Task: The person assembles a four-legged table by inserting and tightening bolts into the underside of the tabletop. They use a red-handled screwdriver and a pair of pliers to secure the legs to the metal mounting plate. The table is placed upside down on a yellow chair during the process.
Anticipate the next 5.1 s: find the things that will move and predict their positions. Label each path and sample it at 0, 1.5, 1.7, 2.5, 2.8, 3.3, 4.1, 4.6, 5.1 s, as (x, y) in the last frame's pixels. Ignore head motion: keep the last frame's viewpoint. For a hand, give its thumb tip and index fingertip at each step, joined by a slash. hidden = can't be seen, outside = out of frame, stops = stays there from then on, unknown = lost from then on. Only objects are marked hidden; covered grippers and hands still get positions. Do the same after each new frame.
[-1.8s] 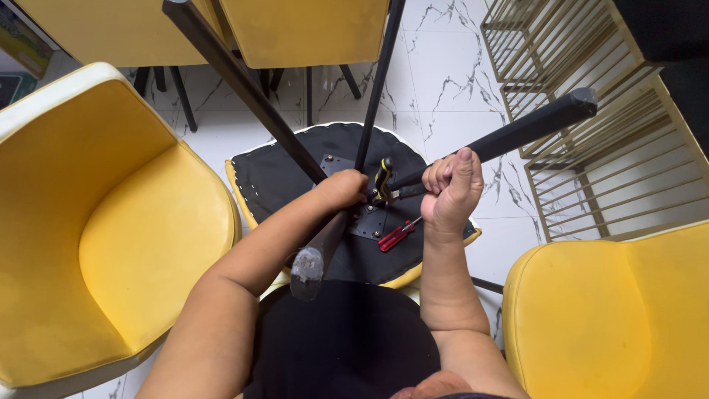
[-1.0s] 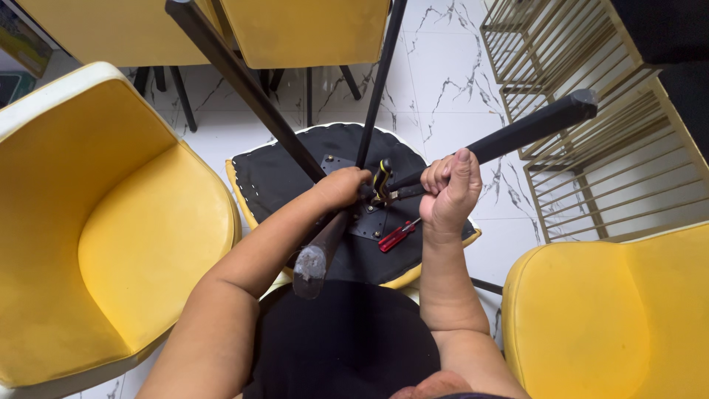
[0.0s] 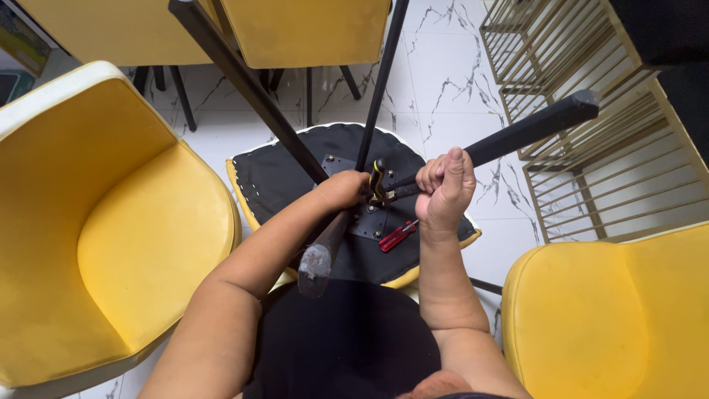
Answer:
yellow and black pliers: (378, 183) (367, 179) (367, 180) (371, 172) (367, 173) (361, 175) (362, 174) (360, 169) (380, 183)
left hand: (360, 197)/(369, 187) (354, 151)/(364, 170) (358, 154)/(367, 171) (371, 135)/(368, 163) (364, 138)/(368, 164) (357, 143)/(362, 171) (354, 148)/(360, 175) (368, 163)/(371, 157) (389, 203)/(394, 181)
right hand: (462, 151)/(444, 175) (391, 127)/(387, 151) (395, 127)/(391, 149) (388, 138)/(387, 161) (376, 123)/(375, 146) (362, 123)/(362, 147) (361, 125)/(365, 150) (362, 140)/(364, 139) (378, 180)/(378, 169)

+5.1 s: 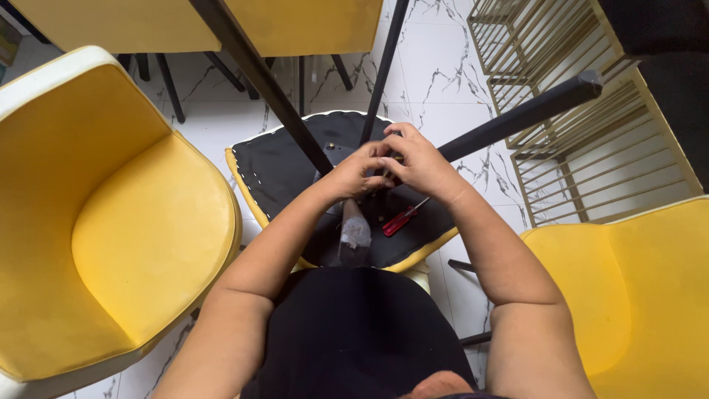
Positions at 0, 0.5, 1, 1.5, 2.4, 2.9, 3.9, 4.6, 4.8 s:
yellow and black pliers: (384, 166) (380, 164) (378, 165) (381, 164) (384, 162) (379, 168) (394, 168) (250, 146) (237, 168)
left hand: (393, 186)/(398, 164) (384, 176)/(389, 168) (375, 168)/(387, 163) (371, 171)/(387, 166) (374, 173)/(384, 169) (373, 174)/(381, 169) (384, 178)/(394, 176) (235, 136)/(243, 118) (228, 151)/(228, 131)
right hand: (383, 162)/(383, 152) (391, 157)/(376, 148) (400, 158)/(388, 148) (399, 163)/(386, 155) (397, 162)/(382, 139) (383, 159)/(364, 143) (391, 165)/(373, 139) (413, 232)/(396, 218) (409, 233)/(394, 222)

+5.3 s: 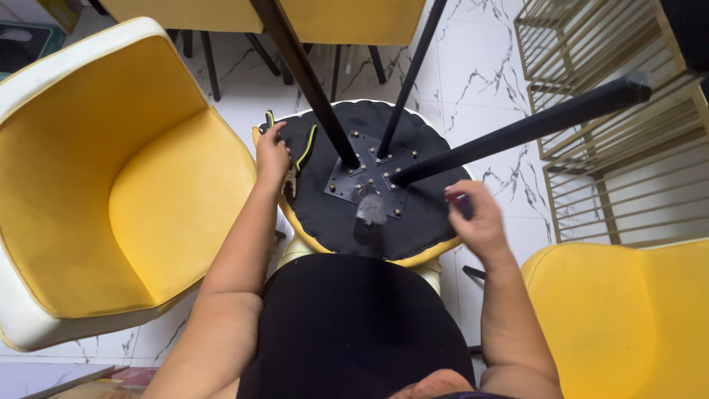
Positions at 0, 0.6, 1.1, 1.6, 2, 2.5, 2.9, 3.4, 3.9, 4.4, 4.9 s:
red-handled screwdriver: (460, 203) (428, 191) (420, 190) (416, 192) (409, 186) (435, 174) (438, 182) (427, 188) (414, 193) (418, 183) (424, 185)
left hand: (281, 144)/(283, 124) (321, 190)/(314, 186) (390, 232)/(399, 201) (404, 210)/(411, 199) (403, 209)/(405, 206) (394, 208)/(408, 185) (381, 214)/(397, 182) (394, 216)/(402, 186) (407, 199)/(413, 198) (418, 192)/(423, 178) (420, 194)/(427, 181)
right hand: (455, 210)/(454, 194) (443, 186)/(446, 177) (432, 187)/(429, 181) (428, 187)/(425, 183) (415, 187)/(401, 174) (428, 180)/(428, 157) (432, 190)/(435, 169) (419, 195)/(420, 176) (416, 194)/(409, 174) (420, 188)/(420, 171) (427, 187)/(425, 172)

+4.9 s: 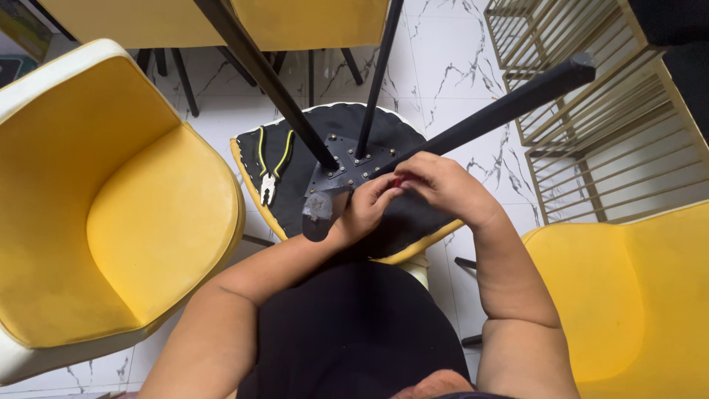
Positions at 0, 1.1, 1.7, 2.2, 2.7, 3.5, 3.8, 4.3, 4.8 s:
red-handled screwdriver: (399, 182) (408, 162) (401, 169) (396, 164) (396, 172) (399, 168) (397, 163) (401, 167) (404, 176)
left hand: (399, 191)/(404, 177) (405, 189)/(405, 171) (399, 186)/(399, 168) (396, 184)/(399, 171) (397, 188)/(398, 172) (403, 184)/(407, 175) (400, 189)/(397, 160) (400, 191)/(401, 167) (404, 192)/(411, 183)
right hand: (401, 184)/(398, 170) (402, 171)/(414, 160) (398, 177)/(408, 162) (400, 180)/(394, 143) (394, 185)/(388, 157) (392, 171)/(411, 165) (391, 170)/(397, 160) (392, 170)/(405, 162) (397, 173)/(411, 168)

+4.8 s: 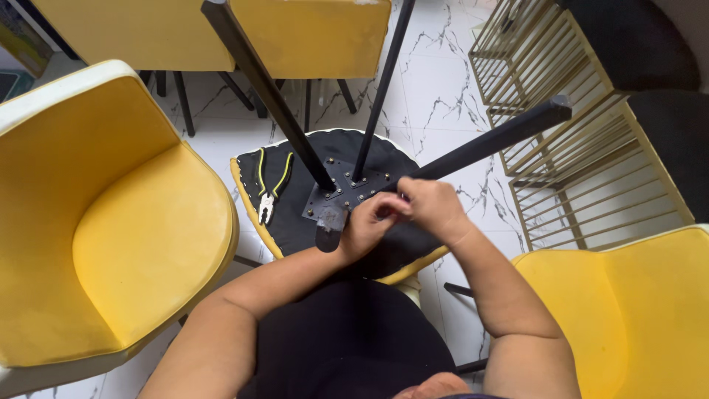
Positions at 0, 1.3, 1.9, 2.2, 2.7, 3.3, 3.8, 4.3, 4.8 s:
red-handled screwdriver: (401, 199) (399, 207) (394, 196) (394, 203) (400, 200) (311, 193) (313, 183) stops
left hand: (401, 215)/(407, 207) (404, 221)/(404, 201) (395, 209)/(396, 196) (393, 212)/(397, 198) (401, 249)/(387, 197) (294, 199)/(294, 179) (316, 196)/(320, 188) (317, 195)/(320, 188) (317, 189)/(321, 182)
right hand: (394, 197)/(407, 193) (399, 201)/(405, 192) (391, 197)/(397, 186) (397, 203)/(388, 192) (407, 190)/(406, 180) (317, 180)/(312, 168) (309, 173)/(303, 162) (309, 175)/(304, 164) (306, 168)/(305, 157)

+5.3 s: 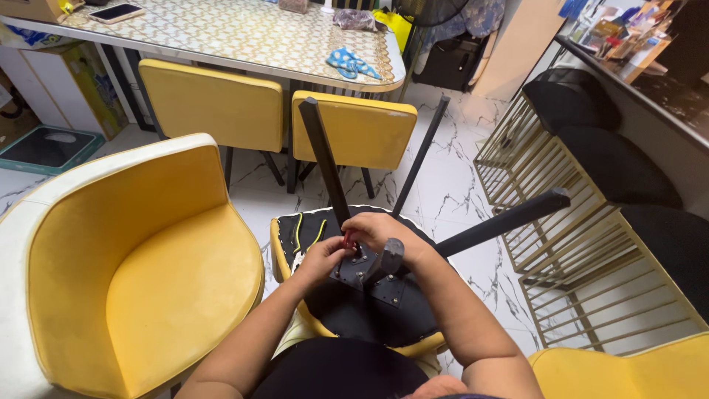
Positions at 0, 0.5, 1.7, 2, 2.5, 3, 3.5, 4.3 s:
left hand: (351, 252)/(354, 246) (350, 249)/(355, 240) (350, 249)/(351, 236) (351, 248)/(356, 235) (347, 249)/(351, 235) (348, 247)/(354, 231) (348, 253)/(351, 242) (342, 249)/(347, 241)
right hand: (351, 238)/(346, 228) (351, 240)/(344, 228) (346, 232)/(361, 227) (351, 240)/(352, 232) (346, 239)/(350, 229) (346, 240)/(347, 232) (343, 242)/(352, 231) (334, 239)/(334, 229)

